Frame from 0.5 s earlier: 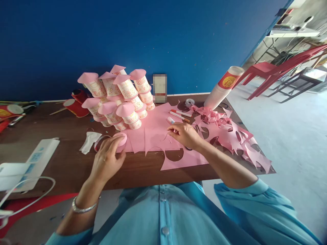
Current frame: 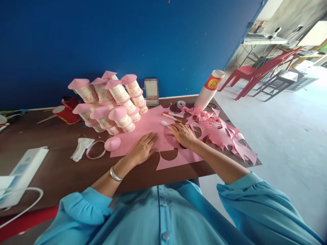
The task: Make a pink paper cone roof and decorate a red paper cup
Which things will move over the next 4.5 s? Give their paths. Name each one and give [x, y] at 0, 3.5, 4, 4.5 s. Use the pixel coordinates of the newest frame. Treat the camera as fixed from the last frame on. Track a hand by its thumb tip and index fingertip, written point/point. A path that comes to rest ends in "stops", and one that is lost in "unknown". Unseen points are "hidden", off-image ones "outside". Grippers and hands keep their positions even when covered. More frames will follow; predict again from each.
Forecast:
red paper cup: [215, 81] [208, 77] [212, 70] [178, 96]
left hand: [157, 149]/[158, 137] [210, 76]/[206, 69] [217, 69]/[209, 62] [168, 85]/[169, 86]
right hand: [173, 131]/[165, 125] [204, 89]/[206, 81] [206, 89]/[204, 84] [200, 93]/[208, 81]

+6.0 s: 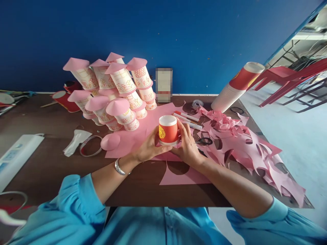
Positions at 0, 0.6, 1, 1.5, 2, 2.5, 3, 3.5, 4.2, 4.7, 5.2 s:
red paper cup: [168, 130] [157, 121] [160, 123] [160, 124] [161, 126] [164, 129] [164, 129] [163, 126] [164, 131] [164, 135] [164, 135]
white marker with orange end: [188, 123] [188, 123] [188, 123] [188, 123] [188, 123] [187, 122] [187, 121] [184, 114] [173, 122] [167, 133] [171, 132]
left hand: [173, 148]/[173, 126] [158, 132]/[159, 115] [161, 134]/[162, 123] [162, 135]/[163, 122] [163, 136]/[163, 125] [169, 141]/[163, 126] [167, 140]/[164, 122] [161, 134]/[164, 121] [169, 141]/[161, 118] [160, 133]/[158, 131] [156, 130]/[149, 141]
right hand: [161, 145]/[173, 117] [185, 124]/[182, 126] [183, 130]/[184, 132] [188, 127]/[188, 129] [189, 122]/[190, 123] [187, 124]/[189, 126] [190, 124]/[188, 124] [191, 119]/[189, 118] [183, 125]/[183, 124] [179, 131]/[176, 131] [187, 124]/[179, 128]

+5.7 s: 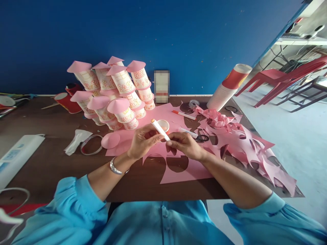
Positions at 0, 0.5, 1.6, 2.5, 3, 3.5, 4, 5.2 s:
white marker with orange end: [160, 130] [176, 142] [190, 116] [182, 128] [183, 128] [190, 117] [184, 120] [179, 128]
orange marker cap: hidden hidden [173, 114] [166, 134] [165, 134] [159, 126] [165, 133] hidden
left hand: [166, 135]/[164, 134] [175, 153]/[168, 152] [162, 131]/[156, 121] [164, 138]/[162, 136] [163, 137]/[161, 137] [158, 127]/[158, 128] [165, 135]/[164, 132] [159, 127]/[164, 125]
right hand: [165, 143]/[163, 146] [167, 147]/[170, 146] [193, 112]/[190, 116] [188, 120]/[180, 130] [186, 122]/[179, 130] [188, 119]/[189, 118] [172, 134]/[175, 127] [167, 141]/[172, 132]

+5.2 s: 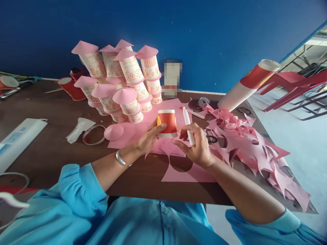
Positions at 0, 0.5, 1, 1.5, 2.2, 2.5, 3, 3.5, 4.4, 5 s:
white marker with orange end: [189, 126] [186, 129] [201, 146] [197, 151] [192, 160] stops
left hand: [166, 123]/[171, 122] [172, 144]/[179, 131] [171, 135]/[174, 123] [169, 136]/[174, 117] [166, 133]/[173, 124] [168, 135]/[173, 119] [167, 136]/[174, 120] [167, 136]/[174, 126] [168, 136]/[174, 122] [168, 136]/[175, 118]
right hand: [174, 139]/[180, 130] [179, 137]/[176, 135] [192, 146]/[185, 140] [185, 144]/[184, 146] [178, 147]/[176, 150] stops

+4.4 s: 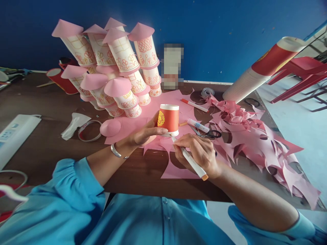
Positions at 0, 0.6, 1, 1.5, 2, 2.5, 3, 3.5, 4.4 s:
white marker with orange end: [190, 158] [192, 158] [191, 159] [191, 157] [191, 158] [191, 159] [194, 158] [202, 157] [192, 158]
left hand: [167, 132]/[174, 116] [168, 132]/[176, 112] [168, 132]/[176, 112] [169, 133]/[179, 114] [168, 133]/[177, 117] [168, 132]/[176, 119] [169, 132]/[177, 117] [170, 133]/[179, 116] [168, 131]/[171, 126]
right hand: [178, 142]/[176, 149] [179, 142]/[178, 149] [178, 143]/[176, 148] [180, 141]/[177, 147] [179, 142]/[177, 148] [179, 142]/[177, 149] [182, 141]/[180, 149] [184, 140]/[184, 147] [179, 141]/[177, 148]

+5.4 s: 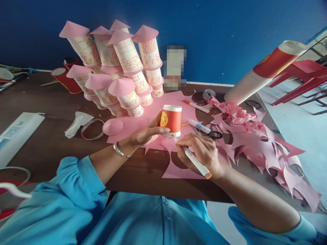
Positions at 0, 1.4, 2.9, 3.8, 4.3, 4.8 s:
red paper cup: [171, 120] [167, 115] [168, 120] stops
white marker with orange end: [193, 158] [198, 150] [193, 158] stops
left hand: [170, 131]/[173, 125] [163, 122]/[171, 111] [166, 123]/[178, 114] [166, 123]/[178, 115] [166, 123]/[178, 115] [166, 123]/[177, 121]
right hand: [181, 142]/[178, 148] [182, 139]/[181, 138] [178, 142]/[179, 149] stops

